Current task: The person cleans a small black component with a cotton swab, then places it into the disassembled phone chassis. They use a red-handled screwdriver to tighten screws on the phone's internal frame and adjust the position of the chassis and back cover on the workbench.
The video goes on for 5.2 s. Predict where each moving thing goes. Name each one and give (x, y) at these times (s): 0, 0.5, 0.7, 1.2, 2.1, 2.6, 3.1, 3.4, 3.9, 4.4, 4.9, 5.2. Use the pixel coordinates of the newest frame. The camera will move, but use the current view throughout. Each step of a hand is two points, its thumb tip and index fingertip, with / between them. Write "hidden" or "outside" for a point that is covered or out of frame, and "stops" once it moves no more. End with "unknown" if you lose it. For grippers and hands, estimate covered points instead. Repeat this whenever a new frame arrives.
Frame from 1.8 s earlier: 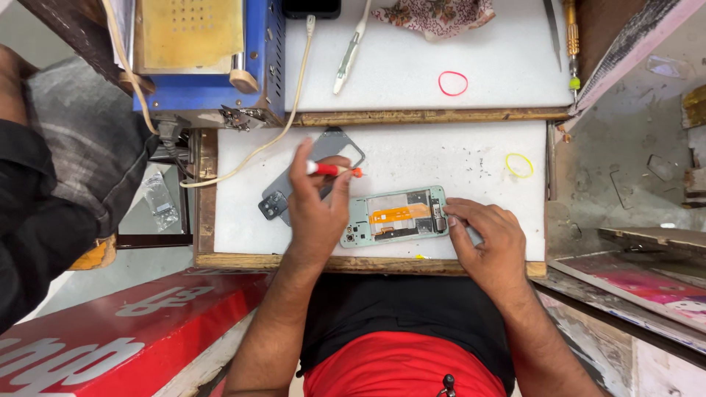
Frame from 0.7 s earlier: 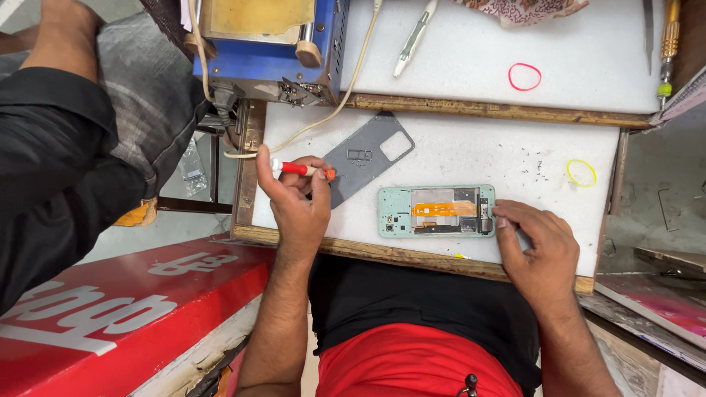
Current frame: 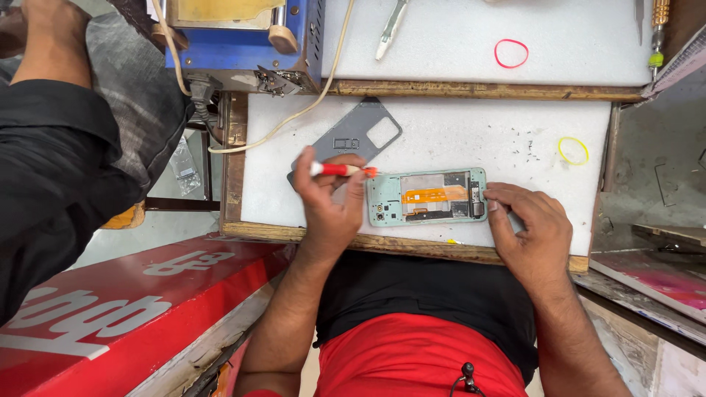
red-handled screwdriver: (343, 170) (369, 176) (372, 174) (401, 175) hidden hidden hidden hidden hidden (380, 200) (394, 182) (376, 194)
mint green phone chassis: (427, 197) (428, 197) (428, 196) (431, 194) (431, 195) (431, 196) (433, 197) (434, 198) (434, 196) (441, 198) stops
left hand: (358, 175)/(315, 149) (380, 180)/(353, 156) (381, 181)/(356, 154) (407, 182)/(401, 165) (407, 179)/(415, 160) (406, 176)/(412, 154) (409, 176)/(411, 158) (409, 179)/(420, 160) (405, 178)/(415, 161) (388, 222)/(383, 176) (408, 210)/(404, 164) (397, 211)/(387, 174)
right hand: (495, 203)/(491, 194) (493, 202)/(489, 196) (493, 203)/(489, 196) (495, 202)/(492, 193) (494, 202)/(492, 193) (494, 203)/(490, 194) (496, 203)/(492, 195) (497, 202)/(494, 195) (496, 201)/(493, 192) (525, 214)/(519, 208) (540, 380)/(532, 382) (479, 368)/(476, 369)

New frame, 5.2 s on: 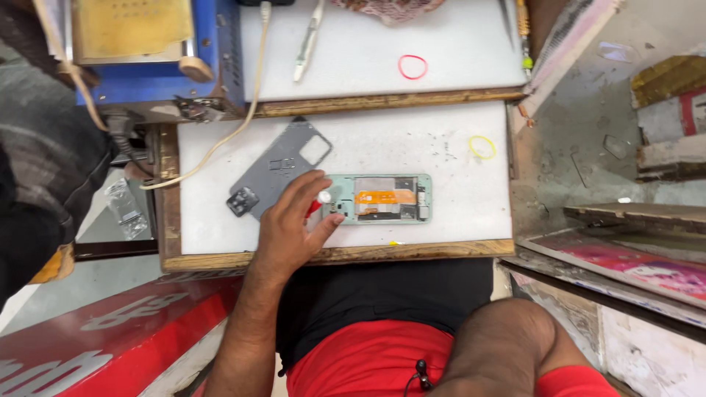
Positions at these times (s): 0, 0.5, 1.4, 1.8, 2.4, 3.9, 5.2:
red-handled screwdriver: (318, 203) (255, 199) (239, 187) (265, 173) (307, 180) hidden hidden
left hand: (341, 217)/(325, 182) (271, 198)/(265, 177) (250, 179)/(209, 165) (281, 175)/(226, 146) (323, 184)/(284, 152) (361, 199)/(376, 179) (359, 188)/(366, 165)
right hand: (420, 352)/(418, 354) (396, 305)/(392, 308) (453, 201)/(448, 215) (440, 202)/(436, 214) stops

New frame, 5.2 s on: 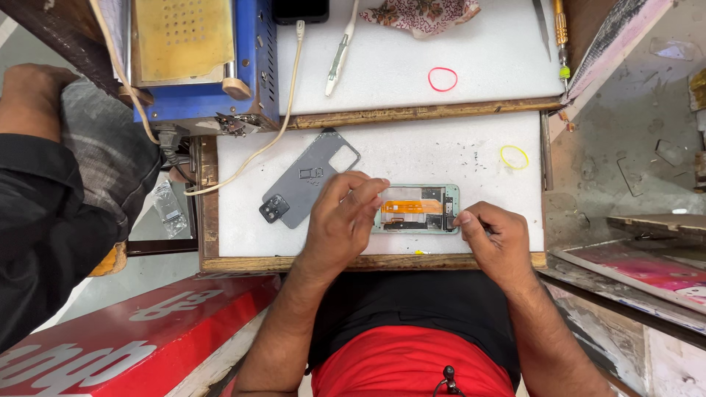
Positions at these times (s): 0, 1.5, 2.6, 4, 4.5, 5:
red-handled screwdriver: hidden hidden (270, 189) (343, 220) (358, 230) (367, 227)
left hand: (379, 202)/(386, 180) (379, 208)/(387, 186) (283, 187)/(243, 174) (359, 223)/(319, 195) (370, 228)/(346, 218) (372, 229)/(363, 218)
right hand: (461, 213)/(456, 222) (487, 208)/(477, 221) (485, 209)/(477, 220) (467, 213)/(464, 226) (512, 206)/(496, 223) (514, 205)/(500, 221)

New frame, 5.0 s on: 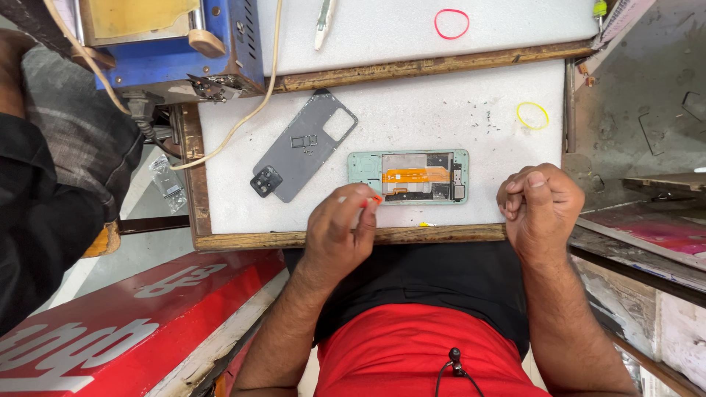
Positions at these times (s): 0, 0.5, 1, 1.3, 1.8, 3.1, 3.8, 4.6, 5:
red-handled screwdriver: (368, 202) (378, 199) hidden hidden hidden hidden hidden hidden (321, 212)
left hand: (374, 204)/(363, 192) (380, 208)/(374, 200) (380, 217)/(389, 197) (383, 216)/(389, 196) (383, 219)/(395, 203) (381, 219)/(394, 197) (379, 214)/(389, 199) (384, 220)/(395, 207) (338, 215)/(313, 184)
right hand: (535, 175)/(517, 194) (408, 241)/(410, 239) (395, 235)/(397, 232) stops

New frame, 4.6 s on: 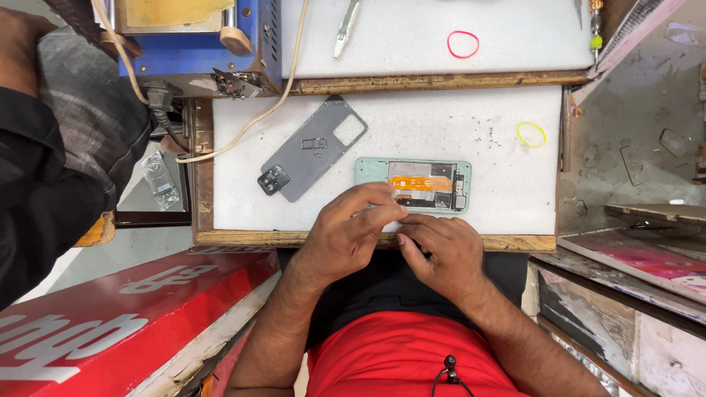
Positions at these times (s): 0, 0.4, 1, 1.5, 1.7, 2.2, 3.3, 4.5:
red-handled screwdriver: hidden (331, 210) (369, 207) (376, 199) (375, 199) (381, 201) (366, 199) (374, 189)
left hand: (392, 221)/(406, 207) (347, 215)/(326, 183) (377, 205)/(379, 190) (389, 204)/(386, 203) (389, 203)/(381, 200) (390, 204)/(379, 192) (375, 199)/(371, 183) (377, 196)/(382, 178)
right hand: (402, 236)/(404, 231) (403, 236)/(403, 230) (396, 201)/(399, 191) (401, 201)/(399, 183) (401, 201)/(401, 185) (401, 199)/(401, 187) (392, 194)/(391, 184) (394, 232)/(389, 204)

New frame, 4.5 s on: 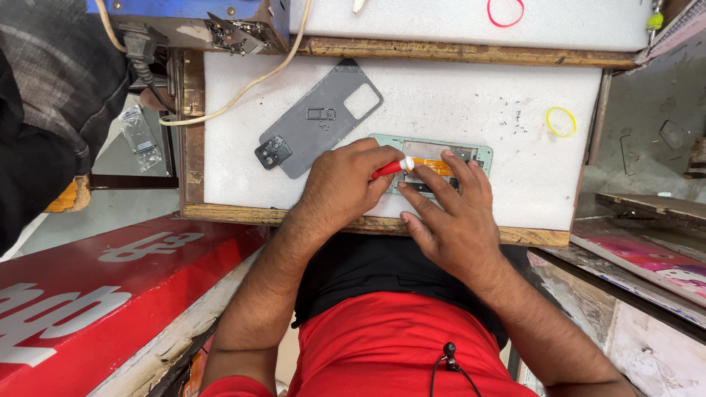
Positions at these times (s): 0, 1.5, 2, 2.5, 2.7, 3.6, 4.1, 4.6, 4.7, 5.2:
red-handled screwdriver: (389, 169) (378, 197) (327, 215) (391, 236) stops
left hand: (392, 177)/(399, 157) (376, 198)/(388, 175) (346, 199)/(353, 183) (402, 228)/(395, 217) (404, 227)/(396, 216) (406, 223)/(398, 213) (404, 223)/(398, 214) (402, 224)/(397, 219) stops
right hand: (406, 216)/(404, 187) (408, 210)/(405, 183) (416, 210)/(406, 184) (421, 207)/(413, 182) (420, 206)/(414, 182) (412, 212)/(407, 182) (411, 212)/(407, 183) (420, 203)/(418, 182) (415, 210)/(412, 184) (410, 212)/(413, 179)

